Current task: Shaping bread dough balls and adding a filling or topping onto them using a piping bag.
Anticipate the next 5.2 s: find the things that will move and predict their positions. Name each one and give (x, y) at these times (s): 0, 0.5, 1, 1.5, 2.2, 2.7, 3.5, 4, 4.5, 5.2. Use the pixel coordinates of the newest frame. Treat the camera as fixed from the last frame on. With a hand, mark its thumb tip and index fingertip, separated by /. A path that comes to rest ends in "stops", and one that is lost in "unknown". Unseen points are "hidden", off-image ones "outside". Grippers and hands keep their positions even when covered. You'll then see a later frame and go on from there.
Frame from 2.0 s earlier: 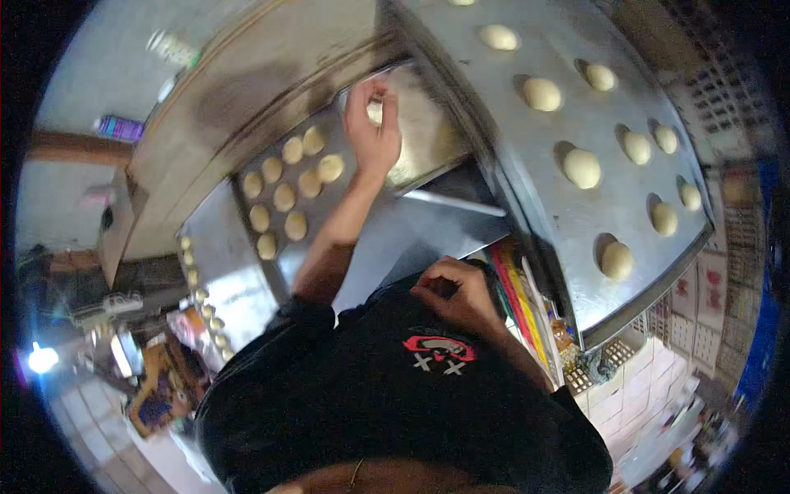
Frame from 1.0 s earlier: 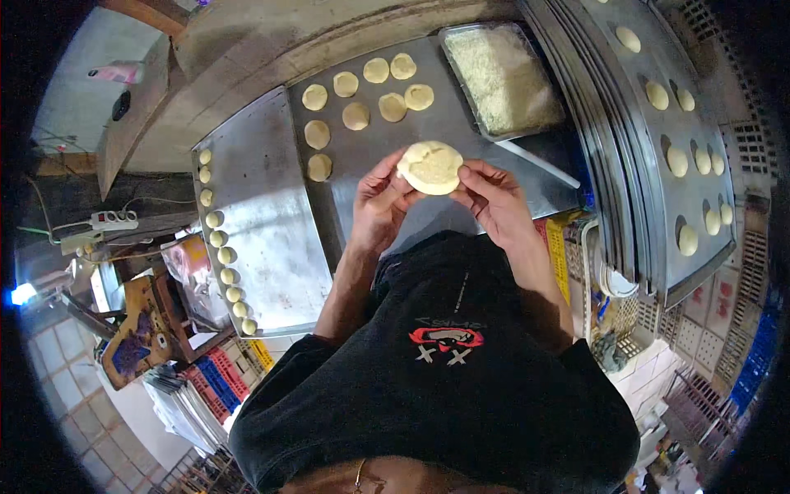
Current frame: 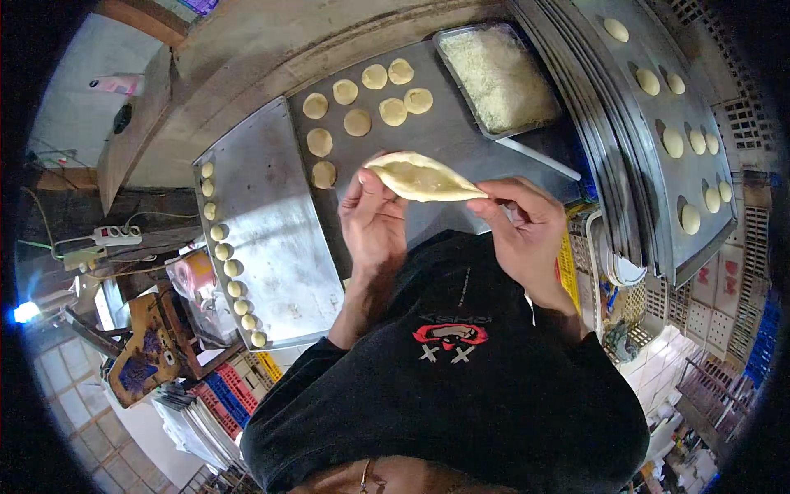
pale dough piece: (423, 178) (456, 220) (467, 216) (459, 211) (467, 238) (513, 231) (590, 206) (692, 90) stops
left hand: (362, 174)/(388, 153) (455, 232)/(459, 189) (460, 231)/(461, 193) (455, 214)/(467, 184) (467, 193)/(480, 225) (503, 192)/(523, 222) (584, 171)/(587, 211) (696, 105)/(694, 83) (685, 72)/(680, 52) (392, 150)/(379, 141)
right hand: (470, 204)/(476, 187) (482, 240)/(483, 218) (485, 229)/(487, 205) (471, 222)/(469, 206) (483, 255)/(481, 248) (529, 249)/(528, 232) (598, 236)/(607, 221) (564, 246)/(567, 238) (570, 238)/(571, 225) (497, 233)/(498, 230)

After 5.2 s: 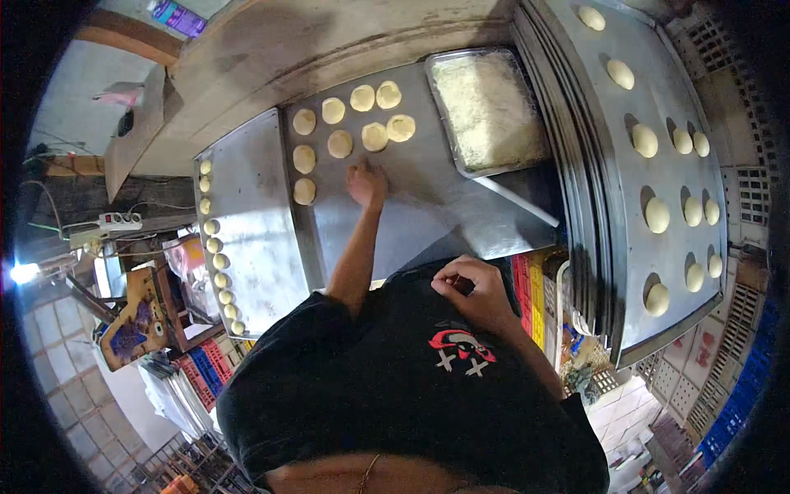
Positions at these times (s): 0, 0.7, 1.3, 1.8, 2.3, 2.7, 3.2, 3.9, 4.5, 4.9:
pale dough piece: (374, 137) (412, 210) (391, 220) (385, 223) (394, 264) (401, 263) (405, 267) (390, 289) (439, 284) (465, 278)
left hand: (374, 170)/(363, 160) (368, 207)/(384, 183) (373, 241)/(375, 200) (369, 228)/(363, 205) (386, 273)/(388, 236) (391, 277)/(394, 250) (388, 274)/(407, 259) (396, 238)/(416, 268) (437, 242)/(460, 264) (465, 223)/(475, 269)
right hand: (438, 283)/(441, 279) (436, 227)/(430, 219) (395, 254)/(403, 236) (406, 254)/(409, 244) (397, 293)/(401, 280) (404, 283)/(409, 268) (418, 280)/(407, 270) (397, 308)/(398, 299) (441, 313)/(447, 298) (480, 300)/(482, 290)

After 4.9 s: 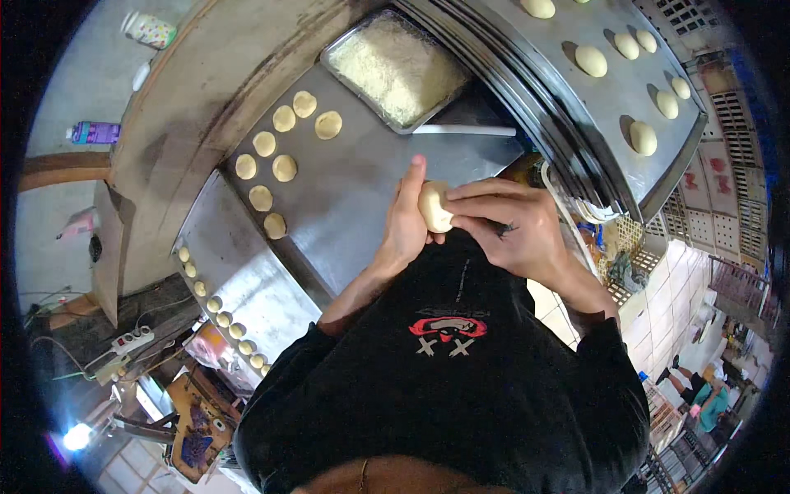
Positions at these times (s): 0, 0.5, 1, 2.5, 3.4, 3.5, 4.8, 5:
pale dough piece: (436, 206) (475, 158) outside outside stops
pale dough piece: (328, 125) (328, 125) hidden (330, 122) (339, 179) (339, 178) (345, 248) (344, 234)
left hand: (409, 158)/(449, 200) (487, 138)/(487, 152) outside (325, 126)/(319, 119) (328, 196)/(329, 175) (336, 200)/(326, 177) (355, 261)/(334, 229) (359, 261)/(333, 227)
right hand: (460, 219)/(455, 206) (497, 177)/(507, 168) (480, 207)/(483, 195) (405, 198)/(404, 186) (356, 184)/(359, 173) (352, 187)/(357, 174) (363, 254)/(361, 240) (359, 240)/(350, 215)

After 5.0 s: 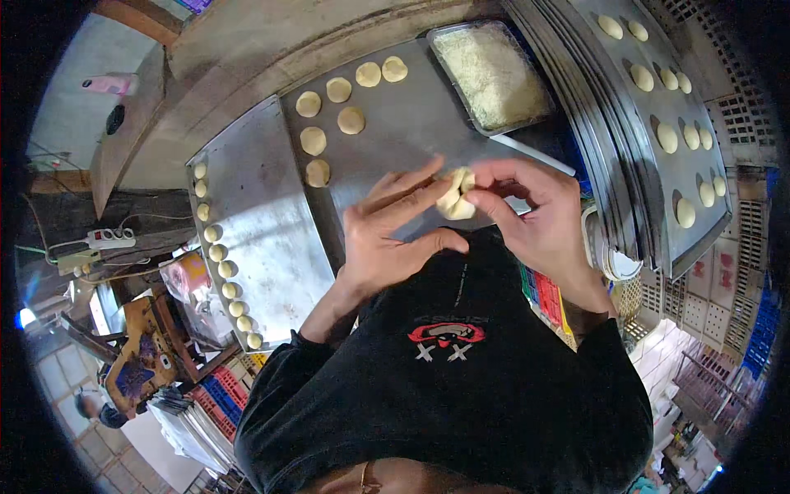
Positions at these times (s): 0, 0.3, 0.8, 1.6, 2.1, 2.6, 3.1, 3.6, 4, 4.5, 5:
pale dough piece: (456, 194) (452, 213) (444, 200) (488, 234) (538, 216) (592, 146) outside outside outside outside hidden
pale dough piece: (351, 120) (351, 120) (351, 120) (351, 120) (351, 120) (351, 120) (351, 120) (351, 120) (351, 120) (406, 106) (455, 172)
left hand: (452, 228)/(451, 182) (444, 218)/(450, 201) (448, 213)/(442, 170) (495, 182)/(504, 227) (540, 167)/(542, 214) (611, 156)/(609, 136) outside outside (362, 146)/(342, 149) (387, 118)/(387, 109) (433, 179)/(435, 165)
right hand: (471, 204)/(476, 176) (465, 224)/(468, 207) (470, 213)/(462, 203) (513, 247)/(510, 229) (560, 242)/(566, 225) (583, 205)/(593, 200) (550, 211)/(555, 202) (544, 212)/(546, 204) (506, 233)/(507, 223) (484, 183)/(487, 177) (464, 179)/(464, 170)

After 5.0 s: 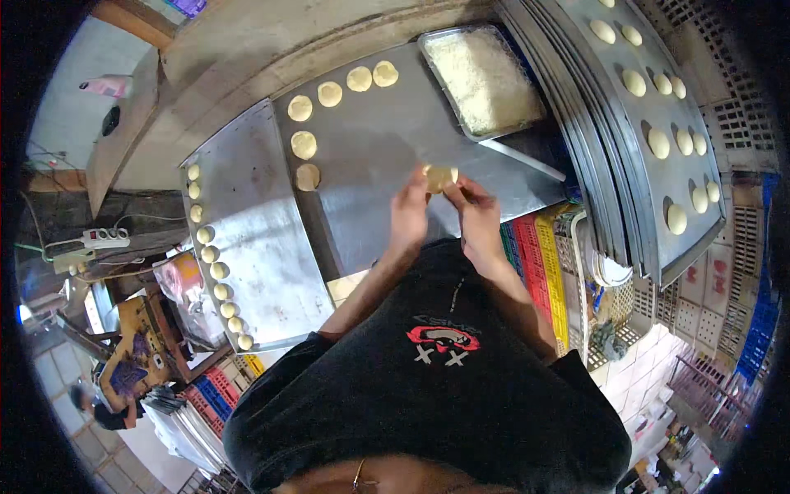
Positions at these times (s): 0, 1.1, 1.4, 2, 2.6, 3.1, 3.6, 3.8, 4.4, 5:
pale dough piece: (439, 178) (438, 221) (430, 219) (432, 238) (410, 234) (425, 245) (430, 244) (431, 238) (636, 65) (643, 42)
left hand: (418, 184)/(421, 171) (440, 251)/(446, 201) (437, 231)/(427, 199) (428, 226)/(438, 206) (379, 221)/(409, 200) (415, 196)/(437, 229) (409, 204)/(437, 223) (420, 193)/(446, 226) (640, 83)/(632, 56) (645, 47)/(634, 31)
right hand: (449, 184)/(449, 175) (459, 226)/(459, 207) (454, 225)/(454, 213) (448, 233)/(447, 224) (429, 240)/(434, 228) (444, 256)/(434, 242) (451, 261)/(441, 251) (460, 253)/(450, 244) (525, 243)/(531, 234) (544, 233)/(551, 225)

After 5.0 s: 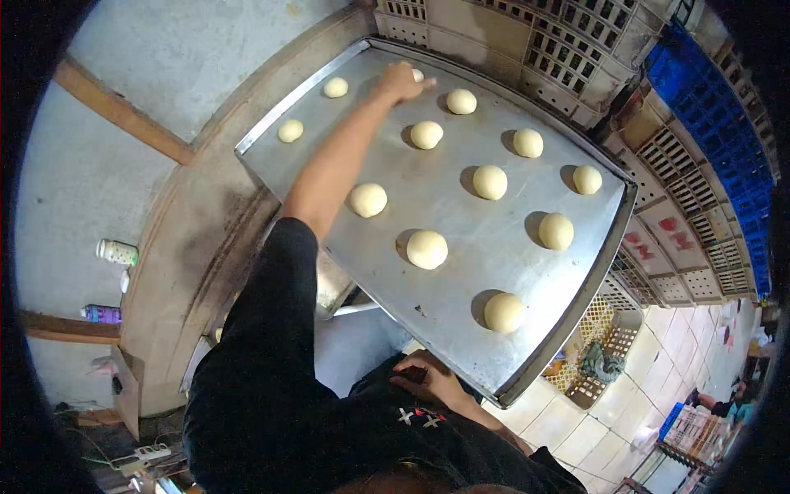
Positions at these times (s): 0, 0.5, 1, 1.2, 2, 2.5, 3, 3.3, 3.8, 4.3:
pale dough piece: (416, 77) (395, 84) stops
pale dough piece: hidden hidden (265, 378) (262, 382) (267, 371) (269, 381) (290, 365) (268, 375) (269, 386) (265, 397)
left hand: (425, 77)/(407, 69) (292, 124)/(288, 111) (267, 377)/(256, 380) (277, 384)/(258, 386) (268, 387)/(266, 386) (246, 405)/(243, 395) (270, 386)/(278, 372) (268, 418)/(250, 398) (247, 409)/(249, 393) (243, 417)/(238, 400)
right hand: (396, 382)/(400, 370) (381, 389)/(381, 380) (330, 419)/(333, 412) (327, 421)/(330, 414) (329, 432)/(331, 426) (278, 393)/(277, 390) (294, 369)/(296, 360) (265, 399)/(265, 379) (269, 413)/(257, 389) (272, 415)/(265, 407)

